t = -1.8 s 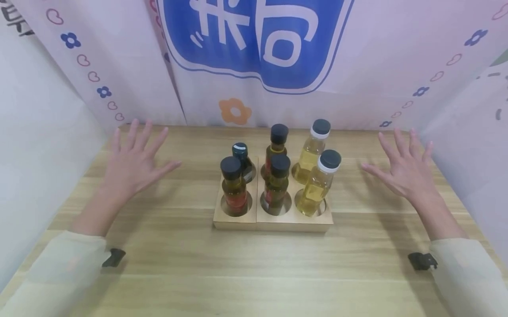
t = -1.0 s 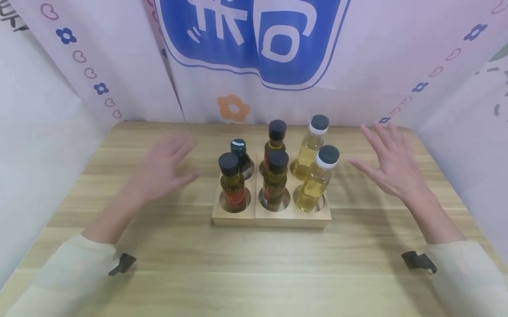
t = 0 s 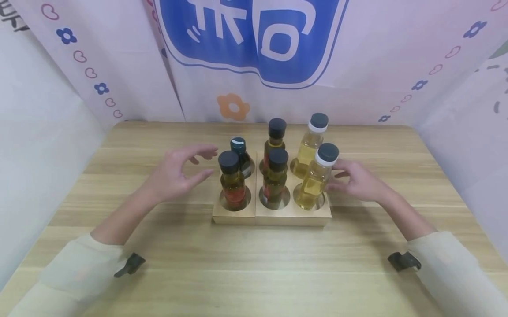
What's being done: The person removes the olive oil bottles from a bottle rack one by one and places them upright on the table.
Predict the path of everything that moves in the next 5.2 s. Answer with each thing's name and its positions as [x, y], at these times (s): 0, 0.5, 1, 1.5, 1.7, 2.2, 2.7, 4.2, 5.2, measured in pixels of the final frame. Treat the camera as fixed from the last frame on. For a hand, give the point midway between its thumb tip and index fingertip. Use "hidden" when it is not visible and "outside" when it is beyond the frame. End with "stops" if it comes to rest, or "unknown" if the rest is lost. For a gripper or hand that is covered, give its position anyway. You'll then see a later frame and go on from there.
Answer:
olive oil bottle with red label and black cap: [233, 182] [233, 182] [233, 182] [233, 181] [233, 181] [236, 181] [236, 180] [233, 174] [222, 160]
left hand: [210, 159] [217, 163] [225, 161] [227, 163] [228, 162] [231, 161] [232, 160] [227, 146] [214, 123]

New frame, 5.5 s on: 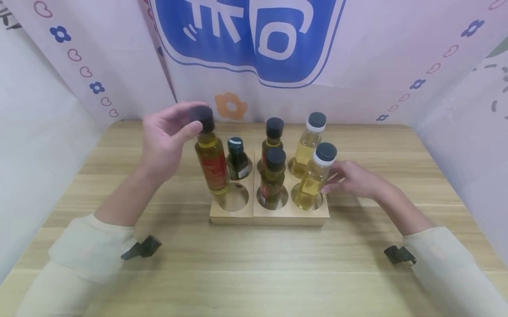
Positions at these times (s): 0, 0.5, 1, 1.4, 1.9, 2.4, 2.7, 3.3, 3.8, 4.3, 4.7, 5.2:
olive oil bottle with red label and black cap: [211, 153] [201, 146] [194, 143] [192, 141] [197, 138] [196, 134] [194, 132] [191, 129] [190, 124] [189, 123] [188, 123] [183, 120]
left hand: [199, 115] [183, 108] [178, 106] [176, 106] [177, 103] [175, 102] [172, 100] [171, 97] [169, 93] stops

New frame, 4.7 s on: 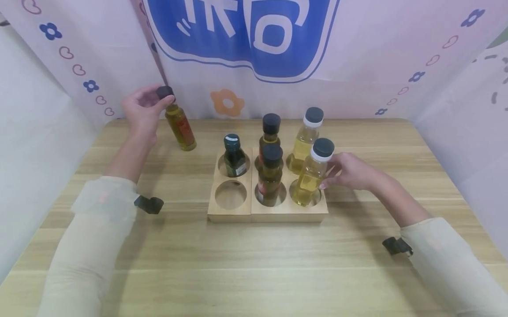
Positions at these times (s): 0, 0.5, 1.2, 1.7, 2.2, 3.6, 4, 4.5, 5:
left hand: [162, 90] [161, 91] [162, 88] [212, 114] [231, 135] [228, 141] [228, 141] [229, 139] [228, 136]

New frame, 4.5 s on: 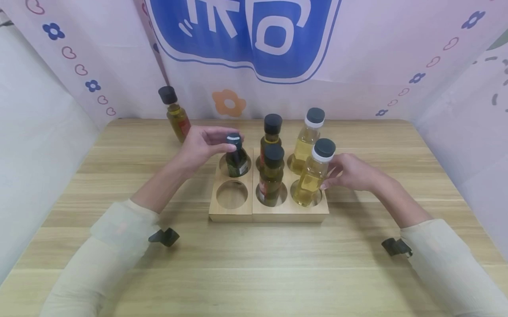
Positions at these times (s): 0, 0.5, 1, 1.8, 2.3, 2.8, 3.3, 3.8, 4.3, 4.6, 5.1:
small dark green olive oil bottle: [236, 156] [236, 154] [233, 152] [234, 148] [232, 143] [230, 137] [225, 131] [219, 125] [215, 118] stops
left hand: [230, 140] [229, 136] [226, 131] [227, 125] [225, 118] [221, 112] [215, 105] [208, 99] [206, 93] stops

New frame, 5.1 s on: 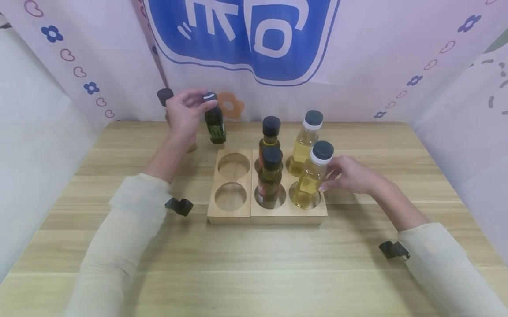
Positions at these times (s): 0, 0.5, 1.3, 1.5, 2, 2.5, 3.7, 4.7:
left hand: [206, 96] [208, 101] [206, 103] [207, 103] [207, 104] [213, 102] [254, 138] [268, 158]

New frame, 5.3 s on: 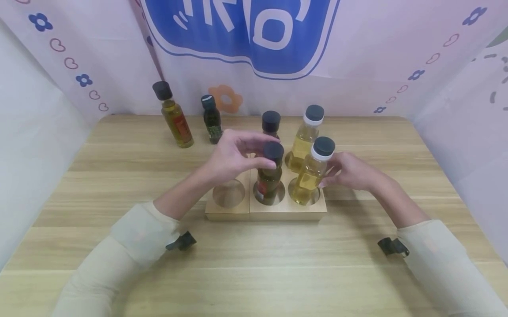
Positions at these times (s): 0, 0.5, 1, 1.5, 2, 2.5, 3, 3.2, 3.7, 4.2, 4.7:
olive oil bottle with red label and black cap: [270, 173] [271, 172] [271, 169] [271, 168] [271, 164] [271, 159] [268, 155] [267, 152] [260, 146] [252, 140] [246, 128]
left hand: [269, 154] [270, 148] [270, 144] [270, 141] [269, 134] [267, 127] [264, 121] [263, 118] [257, 110] [248, 101] [239, 88]

